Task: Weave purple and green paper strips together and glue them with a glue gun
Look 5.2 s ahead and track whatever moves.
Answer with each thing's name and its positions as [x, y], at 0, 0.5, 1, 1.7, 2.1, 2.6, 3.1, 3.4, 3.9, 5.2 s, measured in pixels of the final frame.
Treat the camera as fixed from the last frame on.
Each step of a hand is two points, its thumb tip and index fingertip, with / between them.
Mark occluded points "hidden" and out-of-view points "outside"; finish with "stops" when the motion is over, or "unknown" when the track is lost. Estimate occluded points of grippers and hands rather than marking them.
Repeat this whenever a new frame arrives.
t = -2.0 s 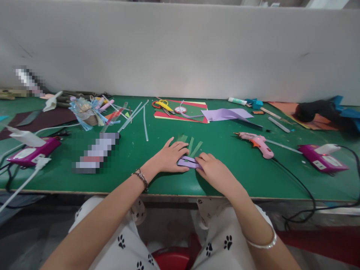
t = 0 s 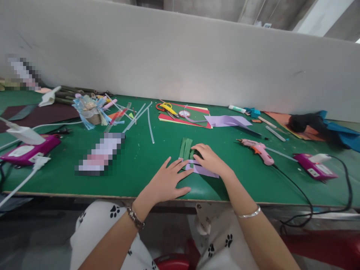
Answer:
purple paper strips: [200, 169] [201, 168] [201, 168] [201, 168] [201, 168] [201, 169] [201, 171] [199, 170] [199, 170] [194, 164]
left hand: [192, 189]/[193, 171] [191, 188]/[193, 171] [191, 188]/[193, 171] [191, 188]/[193, 171] [189, 188]/[193, 171] [189, 189]/[192, 171] [188, 190]/[192, 175] [162, 157]/[163, 146] [146, 148]/[140, 131] [184, 196]/[184, 172]
right hand: [195, 154]/[189, 151] [192, 154]/[192, 150] [193, 154]/[188, 144] [199, 152]/[199, 156] [199, 149]/[198, 151] [199, 159]/[193, 158] [193, 161]/[191, 157] [201, 155]/[196, 153] [198, 163]/[195, 157] [199, 169]/[197, 170]

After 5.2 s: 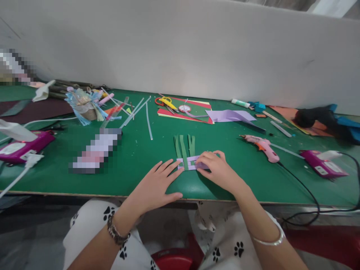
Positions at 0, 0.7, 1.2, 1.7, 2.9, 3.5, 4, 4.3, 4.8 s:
left hand: [184, 195]/[183, 170] [183, 195]/[183, 170] [185, 194]/[185, 167] [199, 199]/[193, 167] [200, 200]/[192, 168] unknown
right hand: [199, 167]/[197, 168] [194, 170]/[194, 169] [205, 150]/[198, 147] [194, 144]/[190, 142] [185, 147]/[184, 145] [183, 146]/[181, 147] [187, 142]/[186, 133] [188, 142]/[190, 141] [188, 140]/[186, 136]

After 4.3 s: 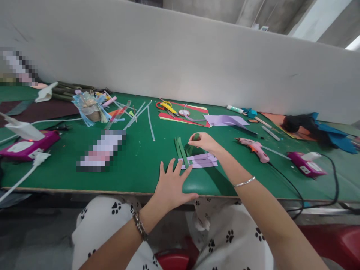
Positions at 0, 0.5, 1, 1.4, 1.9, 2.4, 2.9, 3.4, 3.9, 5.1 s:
right hand: [188, 143]/[190, 142] [188, 141]/[186, 138] [192, 145]/[189, 139] [190, 153]/[187, 153] [187, 153]/[187, 156] [189, 154]/[188, 153] [195, 152]/[188, 155] [190, 170]/[190, 154] [190, 170]/[192, 155] [193, 167]/[191, 155]

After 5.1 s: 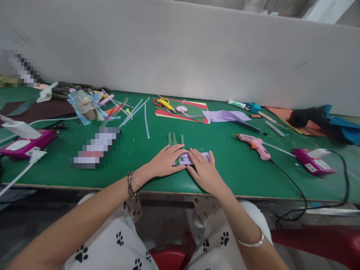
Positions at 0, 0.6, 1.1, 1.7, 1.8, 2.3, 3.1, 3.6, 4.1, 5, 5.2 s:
left hand: [185, 167]/[187, 154] [182, 164]/[184, 163] [176, 163]/[177, 149] [177, 165]/[179, 155] [177, 165]/[180, 155] [176, 169]/[179, 159] [110, 130]/[109, 120] [175, 167]/[176, 159] [176, 183]/[178, 162] [172, 163]/[170, 160] [172, 163]/[170, 161]
right hand: [188, 165]/[186, 153] [187, 167]/[185, 153] [186, 167]/[184, 154] [186, 160]/[181, 156] [186, 161]/[182, 158] [186, 163]/[181, 160] stops

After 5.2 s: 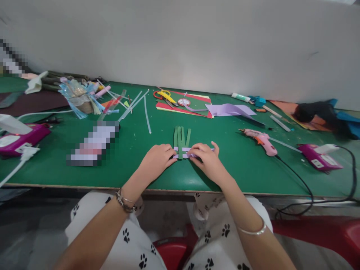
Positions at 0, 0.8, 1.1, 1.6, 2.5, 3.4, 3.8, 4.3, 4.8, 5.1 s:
right hand: [192, 155]/[187, 158] [201, 158]/[202, 156] [205, 154]/[202, 158] [207, 147]/[199, 147] [200, 152]/[196, 154] [195, 151]/[191, 155] [195, 152]/[192, 156] [197, 155]/[189, 155] [193, 152]/[192, 159] [193, 152]/[190, 157]

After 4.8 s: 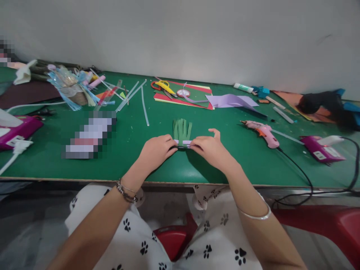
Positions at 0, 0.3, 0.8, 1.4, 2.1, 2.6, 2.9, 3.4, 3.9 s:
purple paper strips: [188, 144] [188, 144] [187, 146] [187, 146] [192, 151] stops
left hand: [174, 149]/[173, 148] [175, 147]/[172, 148] [181, 147]/[180, 146] [179, 150]/[176, 150] [181, 164]/[175, 157] [181, 162]/[177, 159] [179, 162]/[177, 159] [175, 160]/[175, 160] [175, 160]/[175, 163]
right hand: [192, 145]/[191, 151] [192, 145]/[190, 150] [190, 145]/[190, 151] [191, 148]/[190, 154] [195, 156]/[188, 159] [195, 159]/[188, 160] [189, 163]/[186, 161] stops

